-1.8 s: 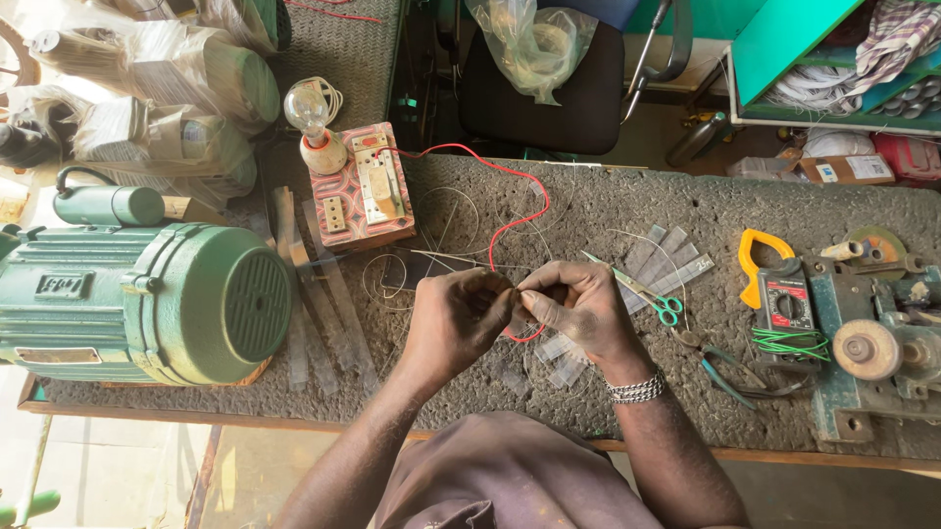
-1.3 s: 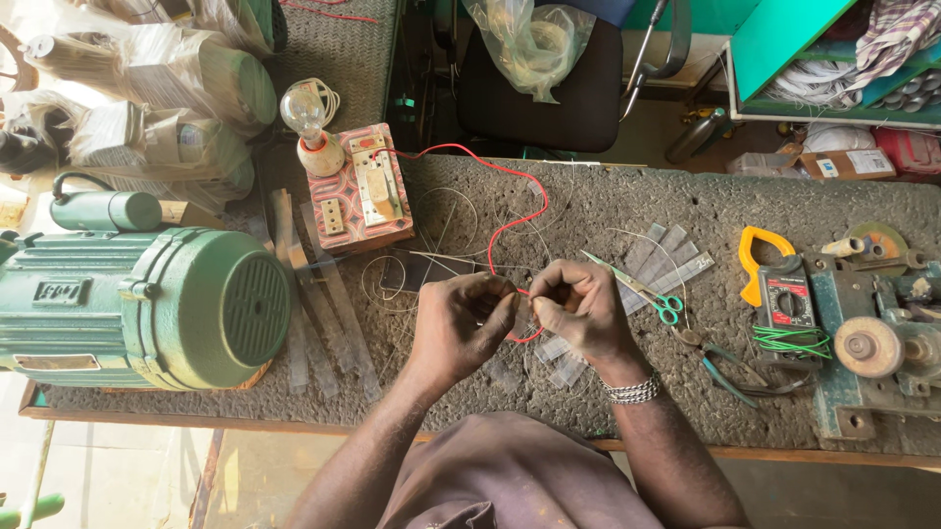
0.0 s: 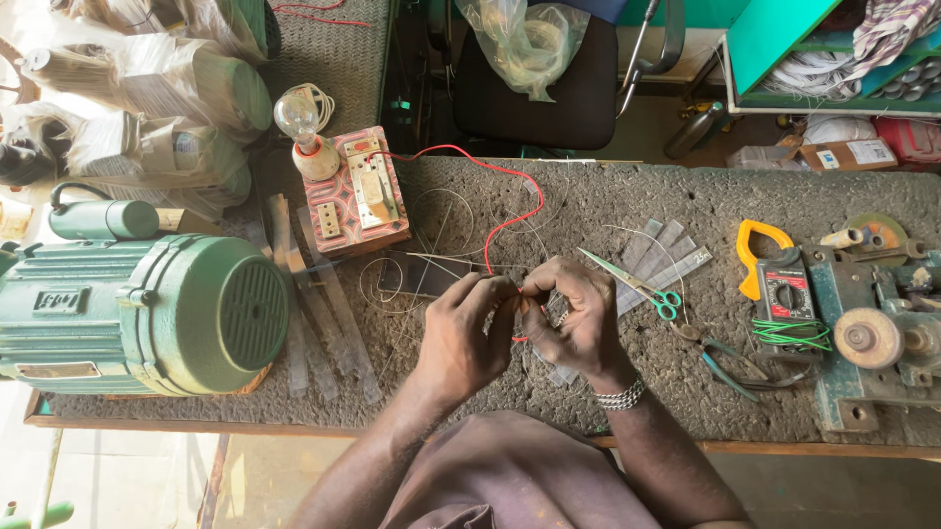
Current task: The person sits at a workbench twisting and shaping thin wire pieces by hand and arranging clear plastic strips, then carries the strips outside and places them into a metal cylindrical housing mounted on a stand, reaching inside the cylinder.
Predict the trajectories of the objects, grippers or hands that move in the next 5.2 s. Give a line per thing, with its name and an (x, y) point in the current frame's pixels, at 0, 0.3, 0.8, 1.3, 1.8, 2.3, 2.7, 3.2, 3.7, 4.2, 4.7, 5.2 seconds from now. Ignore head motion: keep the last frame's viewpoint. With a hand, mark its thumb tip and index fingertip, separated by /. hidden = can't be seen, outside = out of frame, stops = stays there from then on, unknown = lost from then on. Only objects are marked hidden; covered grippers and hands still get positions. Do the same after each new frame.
clear plastic strip: (519, 298) (505, 301) (507, 307) (514, 307) (509, 297) (522, 266) (438, 264) (526, 275) (508, 326) (496, 320) (507, 317) (507, 309)
left hand: (512, 301)/(513, 288) (492, 293)/(488, 285) (496, 294)/(494, 285) (505, 295)/(510, 285) (517, 304)/(505, 290) (496, 284)/(520, 268) (396, 205)/(377, 171) (516, 316)/(501, 260) (504, 288)/(508, 286) (499, 290)/(502, 291) (498, 295)/(499, 293) (510, 290)/(502, 278)
right hand: (524, 304)/(532, 297) (548, 282)/(549, 283) (520, 295)/(523, 290) (518, 293)/(524, 286) (522, 290)/(528, 288) (542, 276)/(547, 282) (499, 393)/(502, 386) (541, 244)/(547, 219) (520, 290)/(518, 281) (514, 298)/(513, 287) (526, 300)/(524, 295) (514, 289)/(523, 278)

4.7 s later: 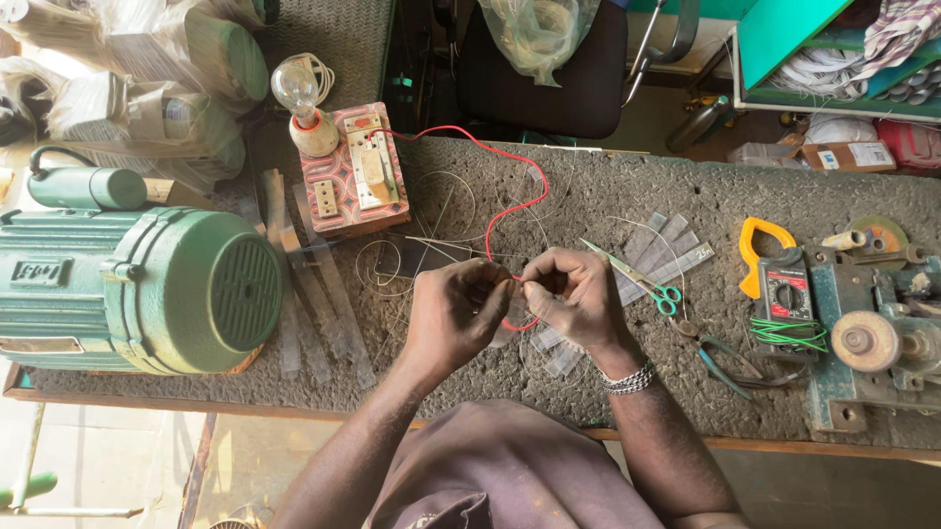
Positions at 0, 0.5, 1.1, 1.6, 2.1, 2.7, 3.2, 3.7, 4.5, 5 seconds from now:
green-handled scissors: (641, 281) (641, 281) (641, 281) (641, 281) (641, 281) (641, 281) (641, 281) (641, 281) (694, 241) (617, 269)
clear plastic strip: (510, 307) (511, 299) (516, 295) (505, 269) (510, 284) (501, 278) (526, 278) (619, 257) (608, 242) (612, 265)
left hand: (503, 284)/(503, 283) (516, 280)/(508, 267) (509, 284)/(510, 272) (513, 294)/(512, 286) (507, 284)/(508, 271) (513, 295)/(512, 285) (486, 288)/(480, 275) (514, 318)/(519, 296) (568, 312)/(587, 289) (546, 323)/(565, 307)
right hand: (530, 290)/(528, 285) (519, 279)/(530, 268) (522, 286)/(524, 273) (534, 295)/(544, 293) (528, 289)/(532, 286) (526, 289)/(531, 282) (567, 272)/(571, 272) (715, 199)/(714, 201) (683, 254)/(689, 246) (614, 271)/(615, 270)

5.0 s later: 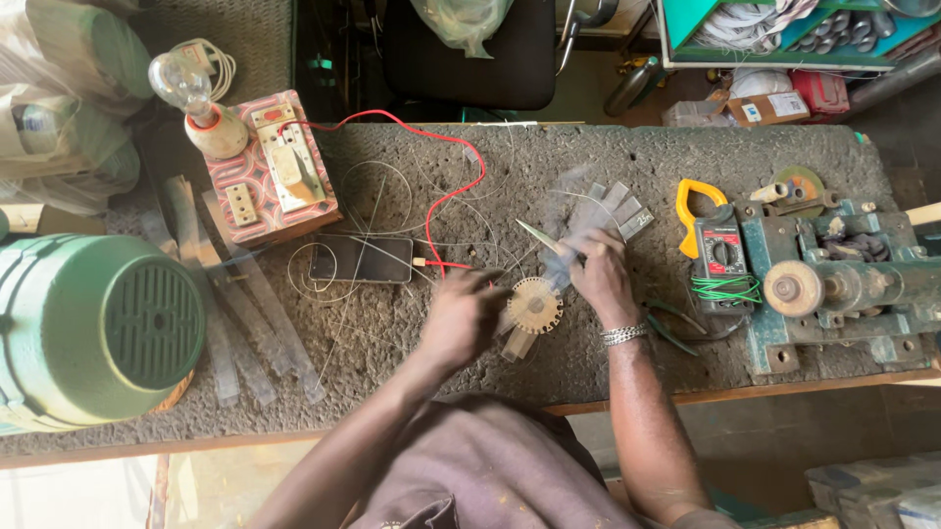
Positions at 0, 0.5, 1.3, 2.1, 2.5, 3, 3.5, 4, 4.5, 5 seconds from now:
green-handled scissors: (559, 248) (540, 259) (577, 272) stops
clear plastic strip: hidden (265, 333) (363, 302) (417, 306) (433, 314) (437, 317) (436, 325) (433, 307) (446, 259) (449, 271)
left hand: (495, 311)/(511, 293) (277, 352)/(244, 319) (348, 282)/(349, 275) (412, 272)/(411, 249) (435, 271)/(436, 266) (430, 268)/(436, 270) (435, 282)/(431, 275) (432, 266)/(431, 257) (435, 253)/(436, 243) (440, 273)/(440, 261)
right hand: (558, 248)/(560, 247) (560, 241)/(564, 234) (397, 308)/(383, 282) (441, 271)/(437, 259) (453, 271)/(450, 259) (452, 273)/(452, 267) (451, 283)/(449, 272) (466, 272)/(467, 259) (454, 264)/(458, 240) (455, 272)/(460, 263)

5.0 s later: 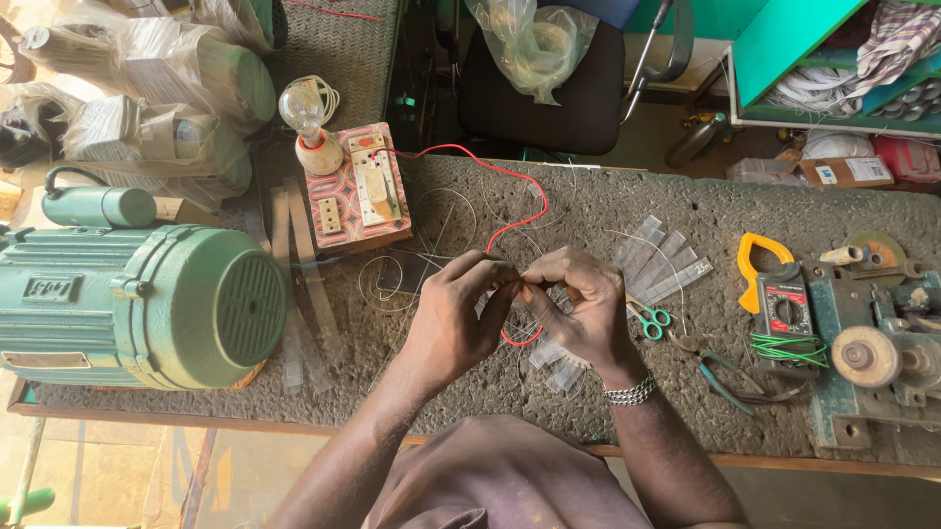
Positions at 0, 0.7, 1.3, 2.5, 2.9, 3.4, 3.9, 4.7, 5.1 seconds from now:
clear plastic strip: (518, 288) (518, 291) (514, 304) (478, 307) (512, 318) (508, 320) (508, 320) (510, 322) (513, 337)
left hand: (510, 289)/(511, 278) (501, 287)/(500, 284) (507, 303)/(510, 290) (452, 251)/(412, 190) (506, 301)/(505, 284) (499, 291)/(502, 296) (499, 303)/(496, 301) (507, 289)/(500, 280) (504, 297)/(505, 284)
right hand: (522, 290)/(527, 283) (541, 292)/(543, 286) (519, 303)/(523, 289) (505, 318)/(503, 310) (523, 287)/(523, 280) (515, 300)/(516, 292) (511, 307)/(508, 295) (509, 291)/(525, 281) (517, 292)/(518, 283)

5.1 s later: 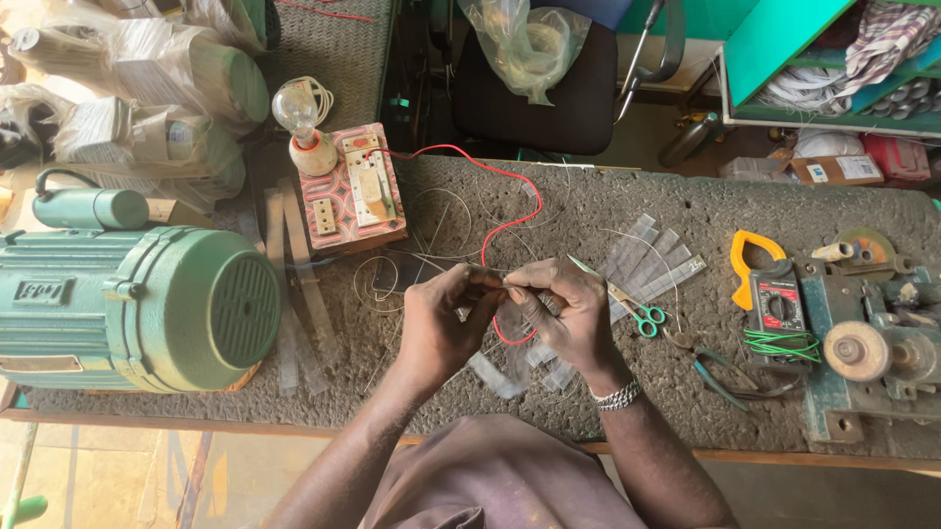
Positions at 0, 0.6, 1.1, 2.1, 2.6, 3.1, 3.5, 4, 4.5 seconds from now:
green-handled scissors: (625, 301) (625, 301) (625, 301) (625, 301) (625, 301) (625, 301) (635, 280) (612, 289) (583, 294)
clear plastic strip: (509, 335) (503, 344) (502, 341) (496, 334) (610, 277) (609, 268) (584, 250) (608, 272) hidden
left hand: (500, 295)/(500, 282) (508, 303)/(509, 293) (502, 293)/(502, 287) (493, 298)/(485, 296) (534, 326)/(538, 305) (584, 352)/(574, 297) (585, 346)/(564, 286) (578, 354)/(571, 301) (328, 349)/(323, 336)
right hand: (512, 291)/(514, 281) (524, 305)/(532, 300) (520, 298)/(523, 295) (530, 305)/(536, 306) (696, 201)/(693, 202) (637, 260)/(639, 258) (627, 290)/(634, 281) (608, 290)/(612, 279) (591, 286)/(595, 279)

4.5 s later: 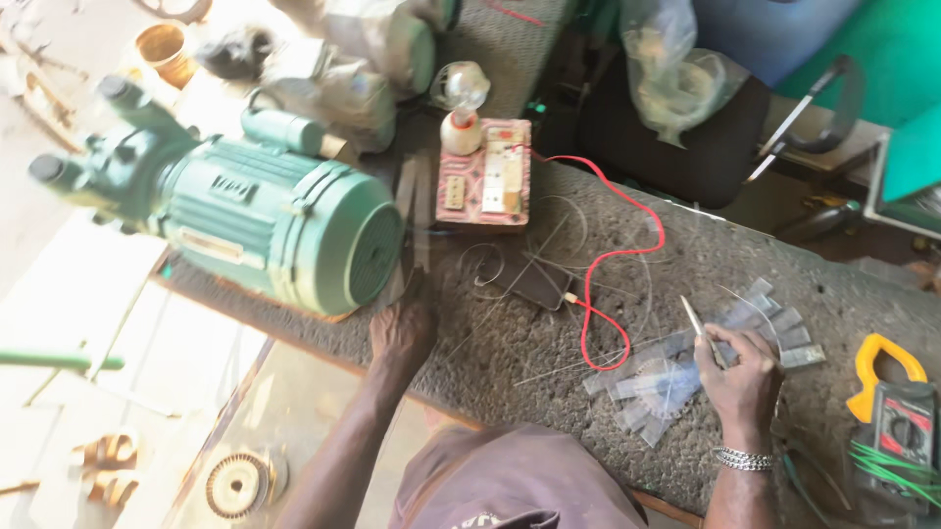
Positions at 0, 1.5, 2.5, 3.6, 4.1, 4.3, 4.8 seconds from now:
green-handled scissors: (707, 342) (744, 377) stops
clear plastic strip: (416, 242) (574, 293) (628, 358) (633, 342) (648, 313) (653, 310) (638, 312)
left hand: (426, 313)/(424, 300) (563, 301)/(551, 302) (631, 311)/(629, 319) (641, 307)/(635, 300) (651, 320)/(653, 308) (647, 322)/(649, 311) (629, 306)/(635, 301)
right hand: (703, 337)/(709, 332) (621, 325)/(615, 314) (651, 326)/(656, 320) (653, 319)/(668, 314) (662, 323)/(668, 313) (660, 325)/(667, 318) (689, 321)/(687, 326)

